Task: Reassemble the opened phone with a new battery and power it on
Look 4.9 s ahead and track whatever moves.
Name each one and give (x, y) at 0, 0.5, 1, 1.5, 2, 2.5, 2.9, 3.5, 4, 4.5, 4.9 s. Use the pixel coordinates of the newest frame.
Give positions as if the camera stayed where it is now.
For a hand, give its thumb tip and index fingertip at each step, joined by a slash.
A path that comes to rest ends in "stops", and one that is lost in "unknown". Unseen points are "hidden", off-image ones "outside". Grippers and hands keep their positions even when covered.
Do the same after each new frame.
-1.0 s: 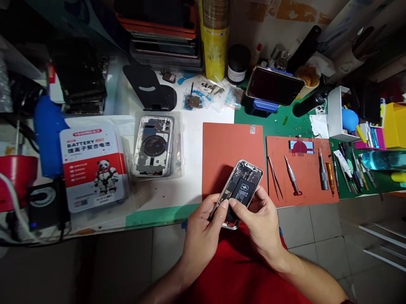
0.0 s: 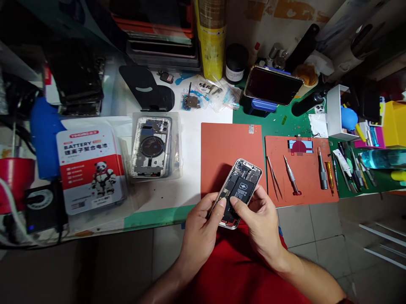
opened phone with black battery: (237, 194) (237, 192) (236, 190) (235, 193) (231, 219) (229, 218) (231, 218) (236, 197) (238, 196) (239, 194) (240, 193)
left hand: (224, 199)/(229, 197) (227, 203)/(233, 199) (227, 202)/(232, 197) (225, 200)/(230, 194) (230, 207)/(237, 204) (230, 209)/(239, 204) (230, 208)/(240, 204) (230, 205)/(239, 196) (234, 205)/(244, 194) (235, 204)/(246, 194) (235, 202)/(243, 192)
right hand: (232, 196)/(239, 191) (230, 196)/(236, 189) (231, 196)/(236, 189) (254, 193)/(258, 188) (241, 203)/(232, 206) (238, 204)/(232, 208) (239, 204)/(232, 207) (237, 199)/(242, 203) (238, 198)/(243, 204) (241, 198)/(244, 205) (242, 198)/(245, 205)

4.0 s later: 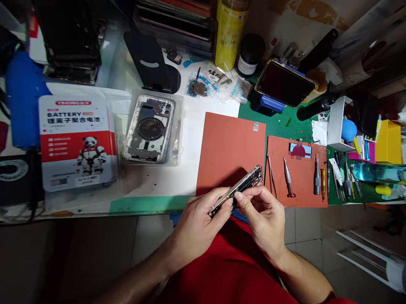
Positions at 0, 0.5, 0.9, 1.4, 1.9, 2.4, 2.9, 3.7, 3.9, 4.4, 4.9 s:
opened phone with black battery: (236, 191) (238, 190) (238, 188) (239, 185) (239, 186) (238, 185) (239, 183) (225, 178) stops
metal tweezers: (271, 175) (271, 175) (271, 175) (271, 175) (271, 175) (271, 175) (271, 175) (271, 175) (273, 171) (271, 188) (257, 180)
left hand: (231, 200)/(242, 190) (233, 199)/(244, 190) (233, 197)/(241, 189) (228, 188)/(230, 180) (229, 187)/(231, 183) (226, 186)/(229, 180) (227, 186)/(232, 183) (216, 177)/(217, 175) (217, 174)/(217, 175) (222, 171)/(222, 181) (221, 171)/(222, 181)
right hand: (237, 193)/(240, 200) (239, 194)/(241, 201) (240, 194)/(243, 201) (244, 183)/(247, 178) (245, 182)/(245, 179) (238, 183)/(244, 178) (233, 183)/(243, 178) (267, 187)/(268, 184) (274, 180)/(272, 182) (255, 190)/(259, 184) (241, 184)/(243, 178)

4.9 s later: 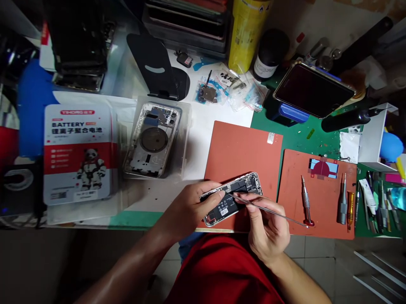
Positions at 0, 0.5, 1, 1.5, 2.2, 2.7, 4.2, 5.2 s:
metal tweezers: (271, 211) (270, 210) (269, 210) (266, 208) (264, 208) (265, 208) (249, 189) (255, 195)
left hand: (228, 191)/(228, 200) (227, 190)/(225, 204) (228, 190)/(226, 203) (227, 190)/(224, 204) (226, 191)/(225, 204) (225, 192)/(225, 206) (226, 197)/(231, 200) (227, 199)/(236, 195)
right hand: (250, 208)/(254, 205) (249, 209)/(252, 203) (247, 208)/(249, 202) (246, 207)/(243, 202) (246, 207)/(240, 203) (247, 209)/(241, 204) (231, 193)/(237, 203) (236, 196)/(240, 205)

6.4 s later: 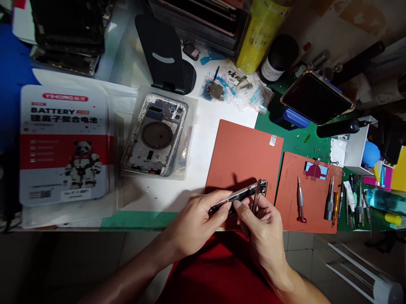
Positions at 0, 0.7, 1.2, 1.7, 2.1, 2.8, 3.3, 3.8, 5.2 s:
metal tweezers: (256, 197) (254, 198) (254, 200) (259, 198) (254, 205) (254, 206) (251, 206) (270, 220) (273, 236)
left hand: (230, 203)/(242, 196) (230, 202)/(242, 196) (230, 202)/(240, 195) (230, 201)/(240, 195) (229, 201)/(239, 196) (228, 200)/(236, 195) (228, 199)/(238, 196) (226, 192)/(231, 184) (229, 200)/(231, 194)
right hand: (237, 200)/(243, 212) (236, 200)/(242, 212) (236, 202)/(241, 213) (239, 201)/(244, 209) (237, 201)/(240, 210) (237, 201)/(240, 213) (235, 201)/(237, 213) (246, 211)/(251, 205) (246, 214)/(250, 207)

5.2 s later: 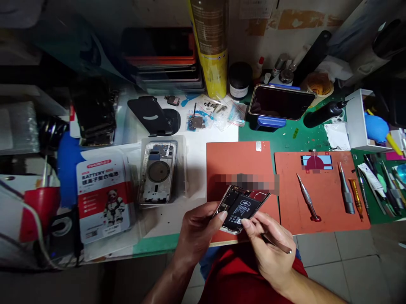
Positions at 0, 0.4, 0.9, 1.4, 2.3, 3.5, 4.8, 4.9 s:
opened phone with black battery: (241, 208) (238, 208) (234, 206) (232, 206) (234, 208) (244, 203) (244, 218) (237, 231)
metal tweezers: (273, 241) (272, 238) (272, 229) (270, 228) (271, 225) (272, 217) (340, 218) (347, 218)
left hand: (226, 213)/(231, 206) (226, 208)/(231, 202) (225, 205)/(229, 197) (225, 204)/(229, 198) (225, 205)/(229, 200) (237, 215)/(228, 188) (236, 223)/(240, 200) (217, 220)/(225, 212)
right hand: (246, 224)/(246, 216) (244, 223)/(244, 215) (242, 218)/(241, 212) (241, 217)/(240, 211) (242, 215)/(239, 211) (242, 215)/(239, 213) (288, 194)/(285, 189) (252, 187)/(246, 175)

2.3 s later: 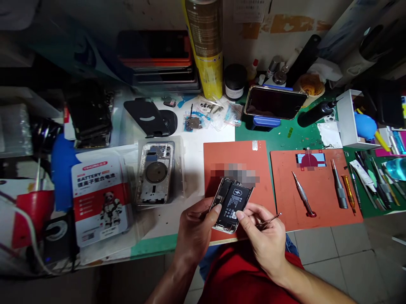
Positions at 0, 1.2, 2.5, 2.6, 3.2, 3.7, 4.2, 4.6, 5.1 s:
opened phone with black battery: (231, 205) (241, 201) (241, 215) (235, 226) (226, 229) stops
metal tweezers: (268, 221) (268, 214) (332, 211) (339, 211) stops
phone screen assembly with stickers: hidden hidden hidden hidden hidden (128, 70) (263, 221) (248, 219) (238, 206)
left hand: (223, 204)/(227, 198) (235, 214)/(226, 188) (234, 221)/(237, 198) (215, 218)/(223, 211) (192, 229)/(195, 221) (189, 220)/(187, 209) (194, 222)/(205, 203) (240, 241)/(241, 220) (239, 230)/(235, 203)
right hand: (239, 213)/(237, 210) (239, 212)/(236, 211) (283, 190)/(280, 185) (249, 184)/(242, 173) unknown

